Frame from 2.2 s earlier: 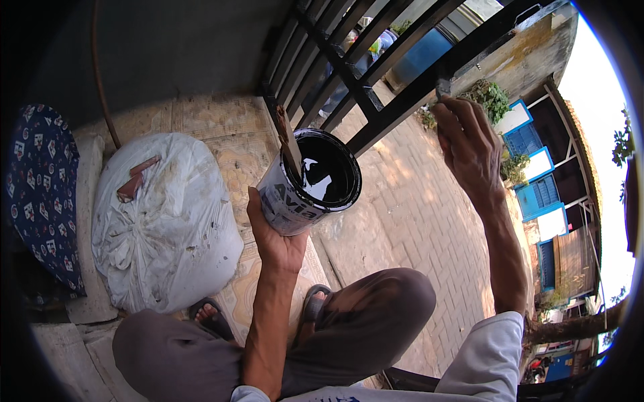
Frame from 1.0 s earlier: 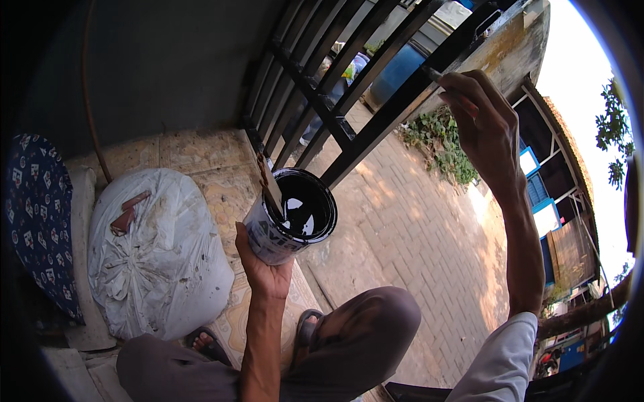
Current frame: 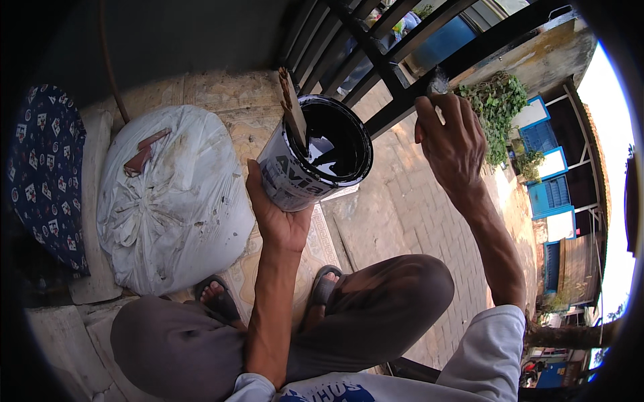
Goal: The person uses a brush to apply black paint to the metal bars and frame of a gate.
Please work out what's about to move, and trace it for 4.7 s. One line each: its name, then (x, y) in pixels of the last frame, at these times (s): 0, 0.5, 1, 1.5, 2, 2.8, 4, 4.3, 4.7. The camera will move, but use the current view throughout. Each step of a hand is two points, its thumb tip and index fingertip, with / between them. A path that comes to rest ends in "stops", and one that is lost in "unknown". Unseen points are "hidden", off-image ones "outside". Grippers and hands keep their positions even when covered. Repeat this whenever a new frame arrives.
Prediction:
open can of black paint with wooden stirrer: (313, 153) (307, 151) (301, 149) (293, 149) (291, 149) (272, 147) (298, 157) stops
paintbrush with red-tipped handle: (439, 86) (430, 79) (406, 82) (362, 128) (376, 101) (357, 146) (384, 125) (399, 153) (409, 171)
right hand: (415, 118)/(422, 107) (415, 99)/(425, 94) (401, 94)/(409, 95) (356, 137)/(363, 131) (373, 94)/(382, 100) (357, 140)/(360, 137) (388, 110)/(387, 113) (413, 161)/(405, 140) (433, 193)/(427, 167)

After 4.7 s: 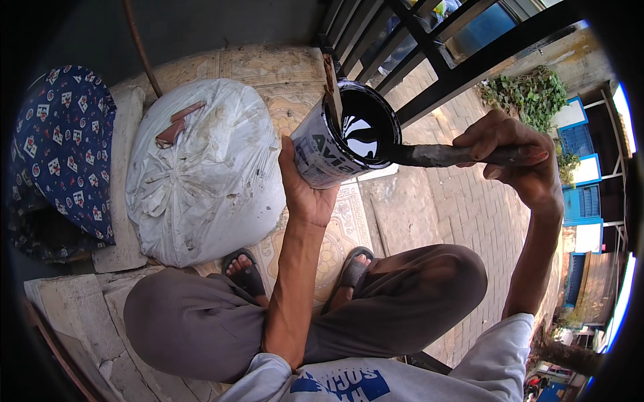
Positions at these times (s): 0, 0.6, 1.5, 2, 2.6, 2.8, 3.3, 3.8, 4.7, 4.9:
open can of black paint with wooden stirrer: (343, 134) (345, 137) (326, 133) (324, 132) (326, 131) (319, 131) (309, 134) (305, 132) stops
paintbrush with red-tipped handle: (458, 155) (432, 148) (408, 146) (406, 141) (407, 126) hidden hidden hidden hidden hidden
left hand: (281, 139)/(316, 118) (285, 142)/(318, 121) (262, 146)/(295, 121) (262, 145)/(297, 121) (259, 146)/(296, 121) (255, 147)/(291, 122) (247, 151)/(283, 125) (242, 150)/(279, 127) (241, 154)/(274, 133) (241, 152)/(276, 131)
right hand: (481, 181)/(477, 152) (467, 165)/(459, 149) (402, 144)/(404, 138) (393, 139)/(396, 132) (403, 142)/(398, 131) (379, 152)/(378, 143) (374, 132)/(377, 129) (378, 132)/(381, 130) (364, 158)/(366, 153) (364, 156)/(365, 151)

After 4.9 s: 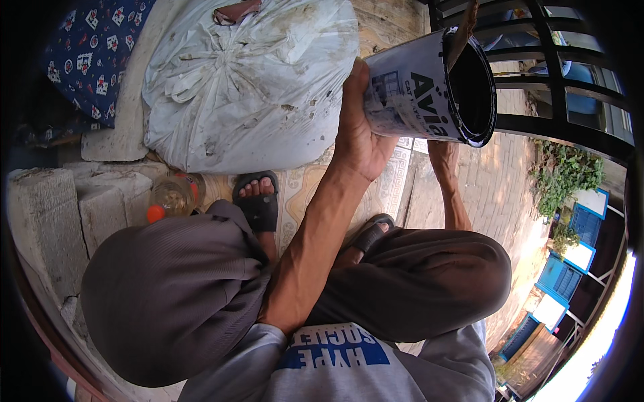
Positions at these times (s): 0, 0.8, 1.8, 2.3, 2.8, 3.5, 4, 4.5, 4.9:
open can of black paint with wooden stirrer: (430, 87) (425, 87) (429, 91) (429, 91) (432, 91) (430, 86) (398, 68) (408, 69) (422, 73)
left hand: (347, 64)/(396, 64) (343, 65)/(390, 63) (346, 67)/(392, 65) (346, 67)/(395, 64) (350, 65)/(398, 63) (350, 64)/(396, 61) (312, 55)/(357, 43) (314, 52)/(366, 47) (337, 53)/(384, 44)
right hand: (430, 130)/(434, 126) (417, 151)/(418, 139) (411, 153)/(413, 140) (414, 146)/(414, 133) (416, 151)/(418, 140) (423, 143)/(427, 132) (429, 148)/(432, 138) (426, 139)/(432, 131) (452, 143)/(456, 134)

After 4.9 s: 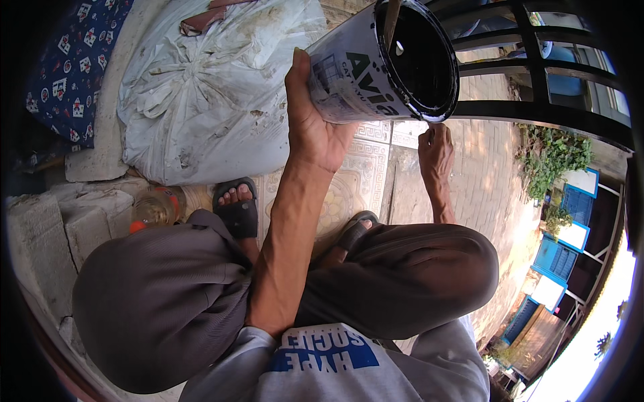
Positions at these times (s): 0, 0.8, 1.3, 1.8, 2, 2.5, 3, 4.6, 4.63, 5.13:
open can of black paint with wooden stirrer: (382, 64) (380, 66) (385, 66) (387, 69) (385, 69) (390, 66) (381, 64) (341, 77) (342, 77) (337, 81)
paintbrush with red-tipped handle: hidden hidden (426, 129) (443, 125) (450, 123) (471, 119) (500, 127) (437, 124) (427, 122) (416, 123)
left hand: (291, 55)/(342, 39) (286, 59)/(338, 46) (292, 59)/(345, 45) (294, 59)/(344, 48) (291, 57)/(341, 51) (292, 59)/(343, 45) (289, 56)/(336, 41) (277, 53)/(314, 49) (275, 53)/(312, 49) (273, 57)/(306, 50)
right hand: (428, 132)/(431, 123) (405, 134)/(407, 126) (413, 142)/(415, 134) (414, 135)/(417, 122) (424, 121)/(427, 115) (454, 133)/(455, 121) (483, 143)/(485, 128) (425, 138)/(424, 131) (417, 137)/(416, 130) (406, 136)/(406, 128)

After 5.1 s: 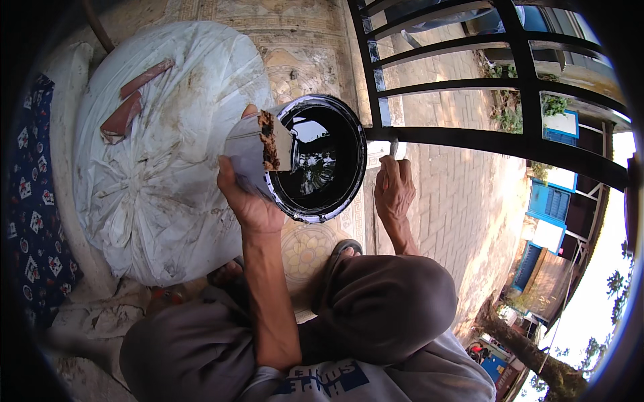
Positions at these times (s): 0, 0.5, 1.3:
open can of black paint with wooden stirrer: (297, 157) (305, 153) (328, 159)
paintbrush with red-tipped handle: (393, 152) (465, 165) (522, 164)
left hand: (216, 157)/(253, 117) (227, 156)/(262, 120) (240, 162)/(277, 125)
right hand: (384, 168)/(383, 161) (460, 181)/(463, 172) (513, 165)/(519, 162)

